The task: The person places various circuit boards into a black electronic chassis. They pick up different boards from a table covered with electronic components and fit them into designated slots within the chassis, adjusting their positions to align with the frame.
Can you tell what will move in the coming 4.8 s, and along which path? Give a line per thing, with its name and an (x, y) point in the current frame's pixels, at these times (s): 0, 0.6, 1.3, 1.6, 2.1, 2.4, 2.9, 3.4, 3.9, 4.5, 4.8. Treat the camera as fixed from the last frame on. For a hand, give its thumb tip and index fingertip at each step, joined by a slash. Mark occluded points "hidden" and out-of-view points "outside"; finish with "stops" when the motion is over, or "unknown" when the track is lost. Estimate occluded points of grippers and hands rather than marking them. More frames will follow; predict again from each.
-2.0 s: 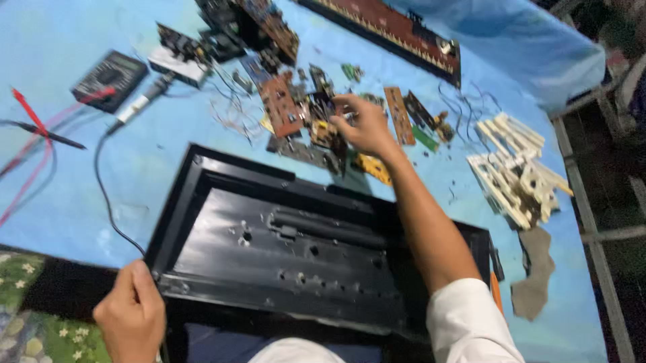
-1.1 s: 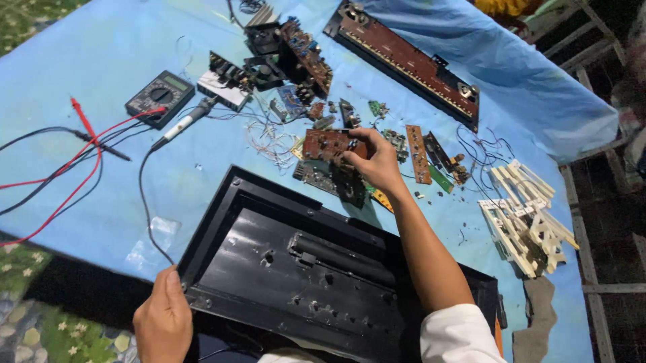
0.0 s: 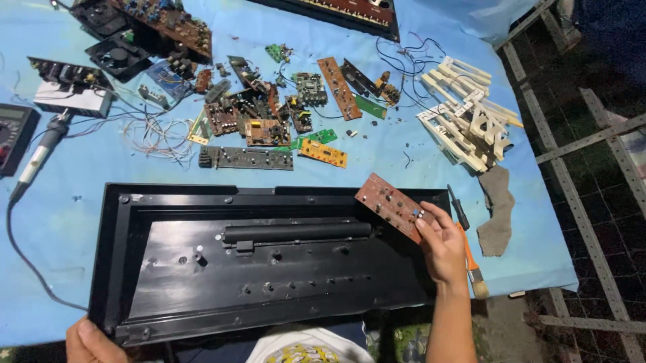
reddish-brown rectangular circuit board: (392, 207) (366, 168) (335, 169) (327, 175) stops
small power board with yellow transformer: (299, 115) (299, 115) (299, 115) (299, 115) (299, 115) (299, 115) (299, 115) (300, 116) (320, 156) (172, 232) (170, 230)
small square green circuit board: hidden hidden hidden hidden (310, 123) (325, 132) (322, 134) hidden hidden hidden hidden
left hand: (87, 329)/(94, 314) (89, 305)/(89, 307) (90, 307)/(95, 300) (85, 310)/(91, 302) (83, 313)/(91, 306) (85, 313)/(92, 305) (78, 314)/(87, 312) (80, 313)/(88, 307) (86, 304)/(85, 298) (81, 302)/(83, 293) (76, 305)/(78, 295)
right hand: (422, 226)/(422, 205) (394, 179)/(392, 160) (329, 154)/(331, 140) (280, 134)/(268, 108) (306, 129)/(299, 116) (329, 123)/(326, 113) (316, 135)/(319, 122) (307, 126)/(304, 121) (342, 169)/(338, 155) (200, 238)/(178, 224) (185, 234)/(174, 220)

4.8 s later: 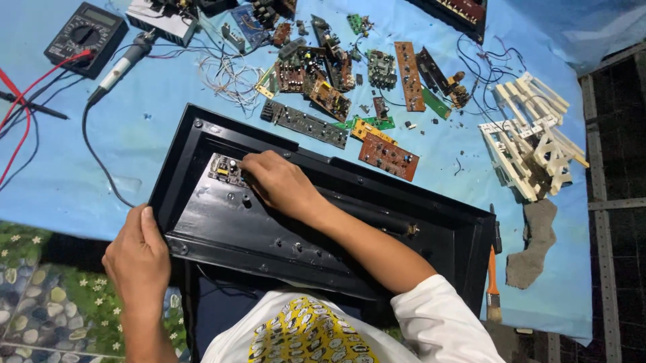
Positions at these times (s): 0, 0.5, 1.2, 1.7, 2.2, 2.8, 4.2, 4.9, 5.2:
small yellow circuit board: (372, 133) (372, 133) (372, 133) (372, 133) (367, 155) stops
long dark circuit board with black connector: (305, 124) (305, 124) (305, 124) (305, 124) (305, 124) (305, 124) (317, 119) (298, 237) (295, 236)
right hand: (249, 178)/(244, 162) (258, 180)/(254, 160) (369, 134)/(369, 119) (370, 145)/(373, 125) (374, 152)/(379, 140) (373, 144)/(373, 129) (343, 140)/(346, 113) (335, 251)/(335, 224) (328, 256)/(330, 229)

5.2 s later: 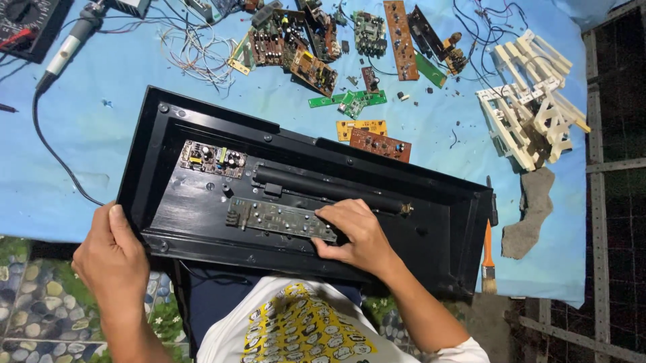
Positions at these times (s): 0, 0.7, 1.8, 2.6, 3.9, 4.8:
long dark circuit board with black connector: (282, 220) (271, 215) (295, 221) (274, 216) stops
left hand: (116, 211)/(118, 207) (153, 229)/(144, 216) (254, 241)/(245, 216) (233, 236)/(220, 209) (236, 236)/(218, 207) (238, 234)/(221, 204)
right hand: (317, 239)/(318, 211) (315, 227)/(317, 215) (322, 234)/(325, 222) (303, 230)/(303, 222) (297, 230)/(298, 221) (318, 233)/(319, 218)

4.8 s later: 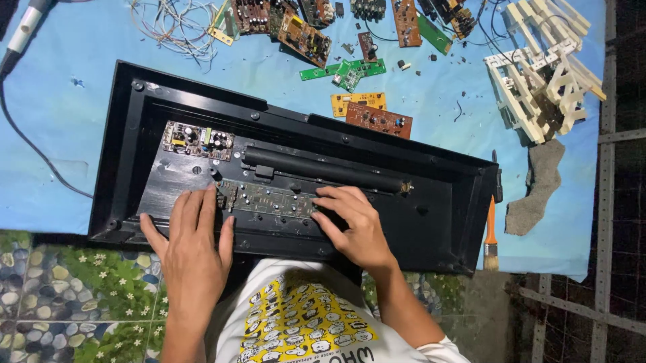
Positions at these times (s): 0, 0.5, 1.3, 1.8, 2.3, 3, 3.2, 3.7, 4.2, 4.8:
left hand: (231, 220)/(211, 188) (234, 222)/(214, 190) (236, 224)/(214, 196) (233, 231)/(213, 196) (273, 228)/(267, 195) (288, 231)/(287, 207) (287, 230)/(288, 207) (286, 229)/(291, 204) stops
right hand: (316, 218)/(316, 203) (319, 224)/(321, 200) (321, 223)/(320, 203) (321, 225)/(323, 203) (346, 216)/(348, 194) (336, 225)/(334, 204) (335, 227)/(333, 204) (342, 226)/(339, 200) (392, 72)/(395, 51) (401, 72)/(401, 52)

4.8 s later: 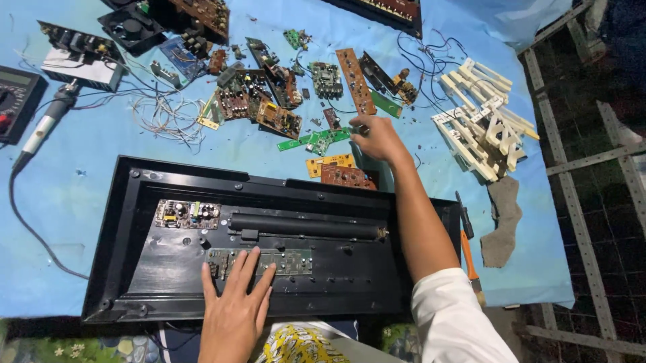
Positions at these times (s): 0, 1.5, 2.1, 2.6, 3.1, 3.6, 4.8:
long dark circuit board with blue capacitors: (271, 71) (252, 60) (228, 68) (298, 284) (360, 280) (374, 264) (354, 258)
left hand: (268, 296)/(271, 268) (270, 292)/(272, 263) (269, 299)/(260, 263) (332, 298)/(330, 258) (364, 314)/(343, 316) (333, 301)/(331, 293) (291, 293)/(286, 278)
right hand: (355, 138)/(352, 122) (279, 97)/(296, 93) (327, 89)/(320, 82) (343, 311)/(347, 300) (356, 311)/(356, 265) (375, 268)/(368, 245) (354, 268)/(357, 254)

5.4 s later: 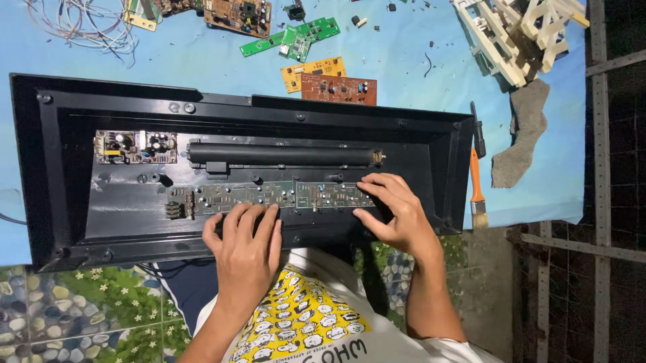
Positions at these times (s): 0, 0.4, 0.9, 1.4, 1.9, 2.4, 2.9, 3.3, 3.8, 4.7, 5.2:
left hand: (277, 225)/(274, 205) (291, 224)/(289, 198) (294, 226)/(295, 194) (291, 231)/(296, 195) (295, 229)/(303, 192) (297, 227)/(303, 192) (297, 224)/(292, 192) (297, 224)/(294, 192) (300, 226)/(301, 198) (312, 227)/(297, 193) (310, 227)/(298, 194)
right hand: (359, 212)/(360, 185) (357, 209)/(359, 183) (356, 211)/(367, 183) (385, 217)/(390, 194) (384, 210)/(383, 193) (394, 200)/(390, 189) (395, 188)/(391, 181) (393, 201)/(395, 193) (380, 204)/(379, 191) (352, 210)/(345, 196) (351, 210)/(343, 197)

